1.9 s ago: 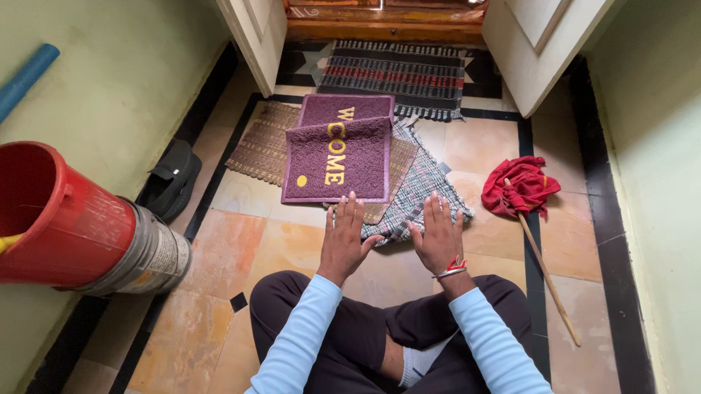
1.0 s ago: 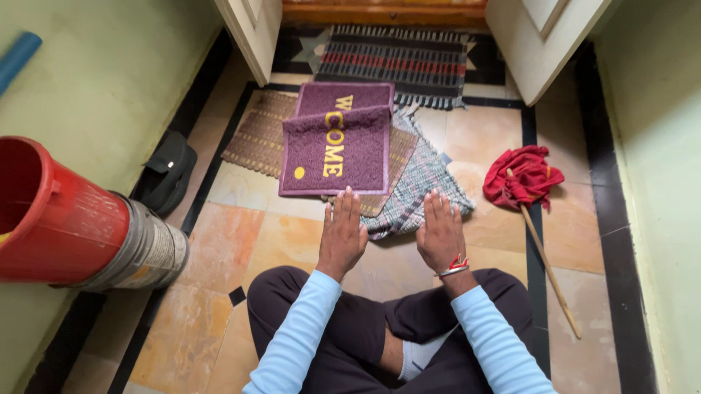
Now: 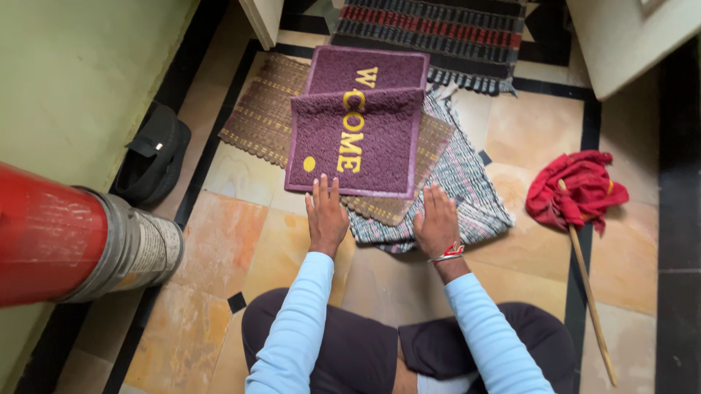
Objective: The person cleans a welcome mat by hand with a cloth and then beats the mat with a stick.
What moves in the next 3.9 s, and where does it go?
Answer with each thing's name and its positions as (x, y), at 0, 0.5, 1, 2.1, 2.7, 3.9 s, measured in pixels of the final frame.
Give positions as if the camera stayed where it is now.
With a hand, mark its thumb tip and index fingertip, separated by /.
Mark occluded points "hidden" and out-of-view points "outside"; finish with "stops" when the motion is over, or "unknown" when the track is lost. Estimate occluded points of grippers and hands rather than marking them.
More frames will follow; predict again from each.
purple welcome mat: (356, 123) (361, 123) (359, 124) (392, 191) (407, 178) (453, 200)
brown woven mat: (264, 112) (264, 112) (264, 112) (264, 112) (264, 112) (300, 144)
gray checkered woven mat: (460, 186) (460, 186) (460, 186) (460, 186) (460, 186) (319, 242)
left hand: (338, 207)/(334, 180) (309, 189)/(299, 194) (311, 189)/(311, 188) (363, 253)/(361, 245) (425, 263)/(417, 247) (284, 228)/(278, 220)
right hand: (418, 215)/(427, 189) (407, 184)/(422, 181) (410, 180)/(417, 182) (434, 253)/(432, 246) (438, 219)/(437, 216) (502, 249)/(512, 242)

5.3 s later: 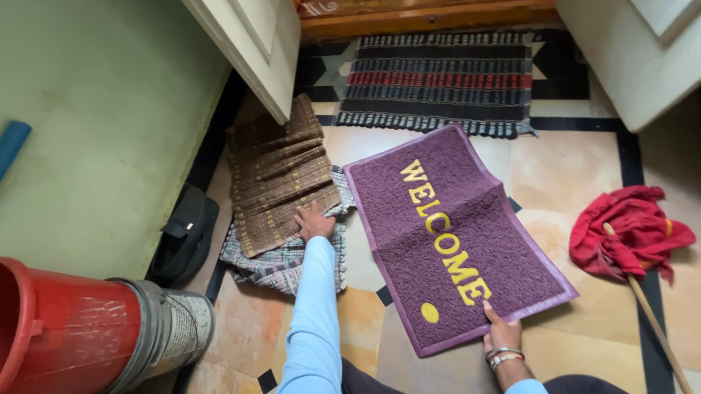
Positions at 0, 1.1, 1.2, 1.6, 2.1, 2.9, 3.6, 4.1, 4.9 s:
purple welcome mat: (449, 239) (460, 250) (461, 250) (418, 230) (422, 234) stops
brown woven mat: (279, 175) (270, 196) stops
gray checkered woven mat: (279, 263) (280, 299) stops
red cloth duster on a wooden stick: (627, 235) (627, 235) (627, 235) (627, 235) (627, 235) (627, 235) (627, 235) (627, 235) (606, 235)
left hand: (332, 220)/(312, 201) (407, 245)/(404, 234) (416, 247)/(415, 235) (374, 261)/(368, 253) (387, 278)/(384, 279) (425, 367)/(417, 322) (434, 356)/(425, 329) (450, 374)/(433, 333) (451, 320)/(435, 294)
right hand: (484, 304)/(497, 291) (511, 312)/(520, 324) (511, 309)/(520, 320) (513, 279)/(523, 266) (512, 287)/(530, 263) (467, 362)/(487, 318) (462, 357)/(475, 314) (477, 342)/(482, 315) (545, 251)/(564, 237)

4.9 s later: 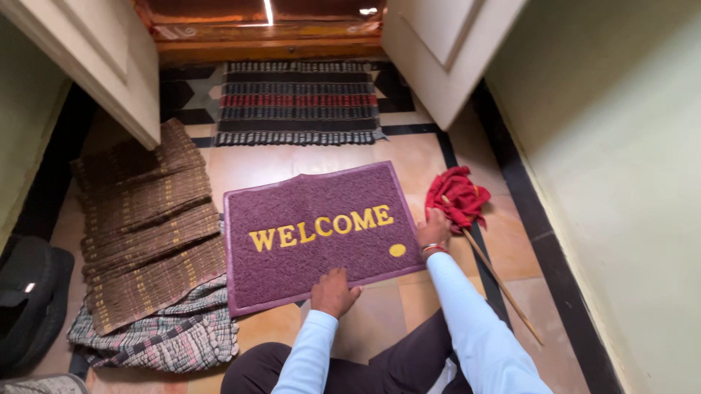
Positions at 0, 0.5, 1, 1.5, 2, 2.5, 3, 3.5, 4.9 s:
purple welcome mat: (322, 234) (323, 231) (346, 246) (345, 245) (360, 240) (368, 243) (382, 243) (388, 239) (390, 242)
red cloth duster on a wooden stick: (456, 200) (451, 207) (443, 221) (423, 237) (399, 219) (399, 224) (419, 221) (362, 224) (343, 219)
left hand: (360, 289)/(343, 272) (341, 279)/(336, 278) (382, 304)/(387, 294) (309, 276)/(298, 263) (281, 260)/(247, 256) (289, 261)/(273, 248) (301, 264)/(276, 241) (322, 279)/(302, 256) (322, 278)/(302, 250)
right hand: (419, 218)/(429, 205) (432, 227)/(442, 217) (425, 233)/(428, 230) (385, 238)/(401, 231) (390, 207)/(397, 191) (390, 239)/(392, 231) (409, 234)/(414, 226) (324, 200)/(323, 197) (298, 218)/(294, 214)

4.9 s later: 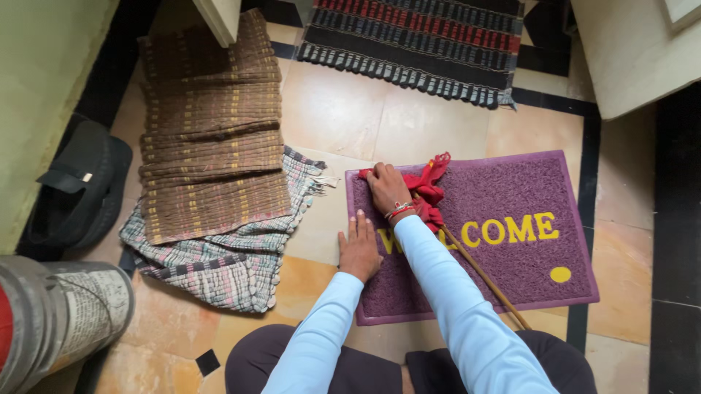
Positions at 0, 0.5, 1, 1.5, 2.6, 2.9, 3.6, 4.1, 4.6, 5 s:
red cloth duster on a wooden stick: (422, 194) (459, 185) (478, 196) (503, 195) (542, 190) (561, 193) (572, 188) (590, 191) (584, 194) (528, 187)
left hand: (381, 258)/(367, 219) (380, 258)/(367, 217) (381, 253)/(370, 221) (397, 225)/(401, 205) (452, 261)/(446, 200) (445, 228)/(452, 197) (482, 253)/(497, 197) (483, 254)/(499, 194) (485, 253)/(501, 194) (486, 244)/(485, 207)
right hand: (374, 184)/(371, 177) (442, 177)/(440, 170) (443, 176)/(433, 170) (479, 180)/(477, 174) (520, 178)/(514, 166) (533, 178)/(522, 164) (551, 172)/(542, 161) (572, 170)/(567, 160) (549, 160)/(542, 157) (485, 169)/(475, 162)

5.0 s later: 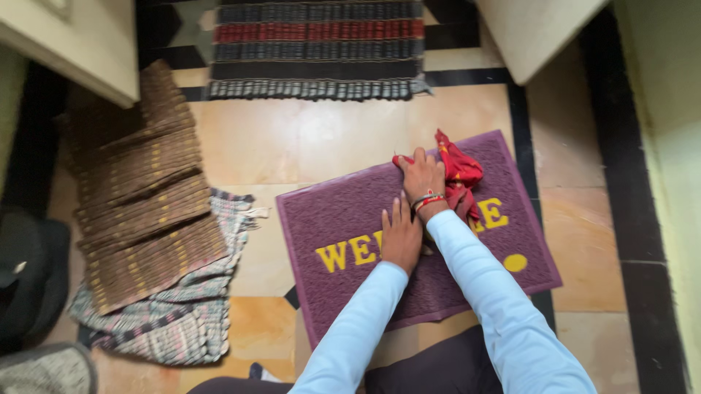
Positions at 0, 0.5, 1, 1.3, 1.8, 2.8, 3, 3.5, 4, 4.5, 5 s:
purple welcome mat: (416, 235) (415, 240) (412, 243) (411, 246) (417, 252) (417, 260) (419, 260) (419, 261) (419, 260) (424, 268) (414, 260)
red cloth duster on a wooden stick: (456, 177) (389, 200) (345, 204) (341, 216) (348, 272) (360, 322) (362, 323) (363, 315) (366, 329) (389, 341) (437, 323)
left hand: (425, 245)/(416, 206) (349, 275)/(310, 247) (344, 276)/(309, 241) (315, 268)/(299, 240) (269, 283)/(263, 262) (307, 293)/(309, 297) (309, 290)/(305, 293) (300, 280)/(299, 282) (303, 290)/(304, 275) (326, 345)/(322, 311) (321, 332)/(324, 309)
right hand: (409, 167)/(399, 161) (338, 194)/(328, 186) (293, 202)/(282, 195) (292, 222)/(278, 210) (305, 278)/(293, 261) (324, 344)/(310, 325) (323, 343)/(309, 324) (324, 339)/(312, 324) (329, 356)/(315, 339) (354, 367)/(341, 351) (410, 342)/(400, 333)

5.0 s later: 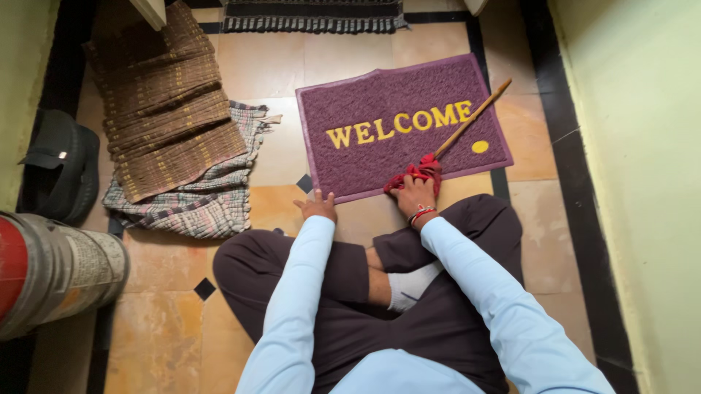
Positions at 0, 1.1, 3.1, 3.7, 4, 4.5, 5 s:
purple welcome mat: (401, 128) (387, 115) (381, 115) (378, 110) (376, 112) (379, 110) (382, 110)
red cloth duster on a wooden stick: (421, 175) (427, 154) (676, 139) (447, 156) (443, 165) (449, 169) (485, 161)
left hand: (330, 204)/(331, 192) (305, 196)/(303, 185) (338, 201)/(338, 180) (348, 200)/(353, 175) (361, 195)/(359, 171) (361, 190)/(357, 168) (358, 190)/(357, 167)
right hand: (401, 191)/(393, 191) (415, 176)/(403, 170) (641, 54)/(660, 49) (398, 155)/(391, 149) (394, 170)/(388, 165) (414, 171)/(403, 167) (447, 159)/(438, 159)

